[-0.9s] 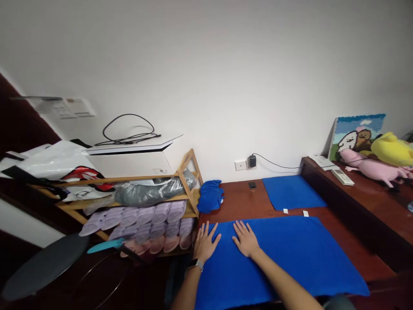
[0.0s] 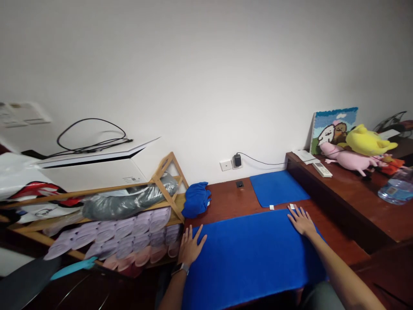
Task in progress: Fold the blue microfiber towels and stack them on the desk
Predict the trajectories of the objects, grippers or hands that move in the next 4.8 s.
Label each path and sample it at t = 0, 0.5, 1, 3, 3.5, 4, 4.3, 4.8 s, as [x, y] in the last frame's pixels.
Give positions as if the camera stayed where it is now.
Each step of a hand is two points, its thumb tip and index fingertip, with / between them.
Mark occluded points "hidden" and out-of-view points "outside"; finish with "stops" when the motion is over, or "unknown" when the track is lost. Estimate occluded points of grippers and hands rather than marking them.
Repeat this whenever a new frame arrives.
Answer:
left hand: [205, 236]/[200, 225] [209, 233]/[208, 222] [199, 240]/[195, 229] [201, 290]/[199, 269] [199, 248]/[200, 236] [201, 239]/[199, 228] [201, 238]/[199, 227] [204, 236]/[202, 225]
right hand: [289, 216]/[289, 206] [272, 214]/[272, 203] [275, 219]/[276, 209] [299, 256]/[298, 239] [264, 235]/[265, 222] [276, 219]/[278, 209] [289, 216]/[291, 206] [261, 222]/[260, 211]

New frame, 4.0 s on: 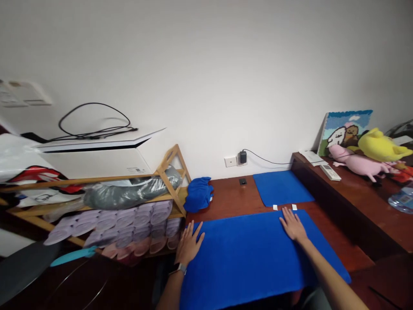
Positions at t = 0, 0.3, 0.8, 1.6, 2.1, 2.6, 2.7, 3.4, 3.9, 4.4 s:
blue microfiber towel: [253, 256] [252, 254] [251, 251] [251, 252] [248, 246] [250, 252] [246, 254] [211, 270] [210, 270] [200, 266]
left hand: [203, 233]/[201, 222] [203, 233]/[201, 222] [205, 230]/[204, 220] [202, 229]/[201, 219] [332, 276]/[327, 262] [335, 272]/[335, 266] [319, 267]/[318, 263] outside outside [145, 296]/[148, 291]
right hand: [279, 218]/[281, 208] [292, 216]/[294, 207] [264, 221]/[263, 210] [297, 209]/[296, 203] [301, 206]/[299, 206] [302, 203]/[300, 205] [297, 201]/[295, 205] [190, 229]/[188, 231] [188, 232]/[187, 233] [219, 205]/[220, 203]

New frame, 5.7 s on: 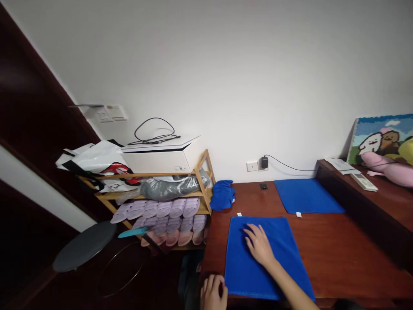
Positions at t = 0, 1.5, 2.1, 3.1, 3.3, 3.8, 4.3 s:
left hand: [221, 281]/[225, 283] [263, 224]/[262, 214] [257, 225]/[257, 215] [245, 225]/[243, 216] [253, 223]/[252, 213] [255, 221]/[254, 212] [239, 220]/[239, 211]
right hand: [249, 236]/[244, 228] [277, 225]/[278, 215] [278, 225]/[279, 215] [277, 225]/[279, 215] [276, 222]/[277, 213] [274, 223]/[275, 214] [280, 220]/[282, 212]

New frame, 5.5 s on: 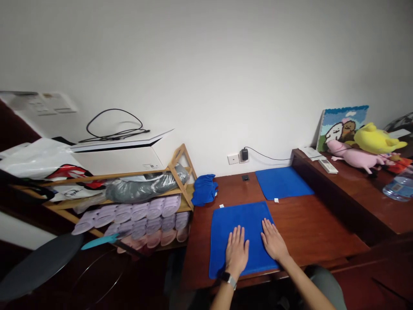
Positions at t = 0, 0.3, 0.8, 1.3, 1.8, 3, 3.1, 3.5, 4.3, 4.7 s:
left hand: [247, 241]/[245, 227] [213, 248]/[208, 236] [226, 244]/[222, 231] [243, 236]/[240, 223] [247, 217]/[245, 207] [223, 215]/[220, 207] [223, 215]/[220, 207] [226, 213]/[224, 205] [255, 214]/[253, 206] [237, 212]/[236, 204]
right hand: [261, 233]/[262, 221] [261, 232]/[262, 220] [263, 241]/[264, 226] [266, 241]/[267, 227] [254, 212]/[255, 203] [258, 211]/[261, 202] stops

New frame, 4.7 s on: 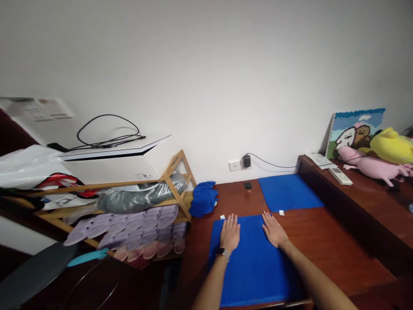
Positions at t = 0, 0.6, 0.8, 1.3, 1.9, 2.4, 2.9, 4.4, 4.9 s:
blue microfiber towel: [250, 257] [250, 257] [251, 256] [248, 256] [249, 256] [247, 256] [248, 255] [248, 264] [260, 288]
left hand: [239, 225]/[238, 215] [230, 224]/[229, 212] [244, 226]/[244, 215] [230, 226]/[229, 214] [223, 229]/[223, 218] [232, 261]/[231, 244] [255, 255]/[254, 238] outside/[218, 302] [194, 274]/[198, 273]
right hand: [262, 224]/[262, 213] [261, 224]/[261, 213] [262, 224]/[262, 213] [259, 224]/[259, 212] [263, 223]/[264, 213] [264, 254]/[263, 238] [262, 259]/[261, 241] [304, 305]/[291, 292] [324, 255]/[317, 245]

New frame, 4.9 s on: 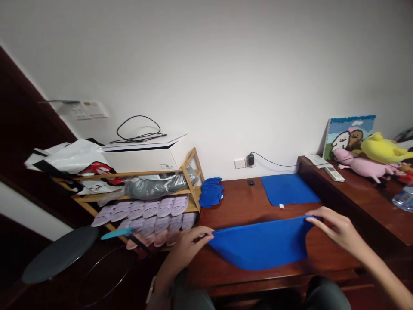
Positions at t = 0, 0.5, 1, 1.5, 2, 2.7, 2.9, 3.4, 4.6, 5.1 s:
blue microfiber towel: [261, 245] [268, 250] [275, 253] [256, 249] [248, 224] [248, 229] [248, 229] [247, 230] [245, 235] [247, 239]
left hand: [211, 235]/[213, 236] [206, 233]/[214, 237] [194, 250]/[199, 251] [215, 207]/[216, 206] [223, 245]/[220, 251] [216, 256]/[218, 256] [218, 235]/[219, 237] [218, 227]/[218, 228] [226, 232]/[223, 221] [252, 217]/[251, 208]
right hand: [310, 223]/[306, 218] [321, 231]/[319, 228] [352, 241]/[348, 233] [279, 197]/[278, 200] [275, 249]/[273, 239] [284, 253]/[279, 247] [284, 252]/[279, 248] [286, 253]/[282, 249] [272, 250]/[270, 235] [257, 216]/[258, 208]

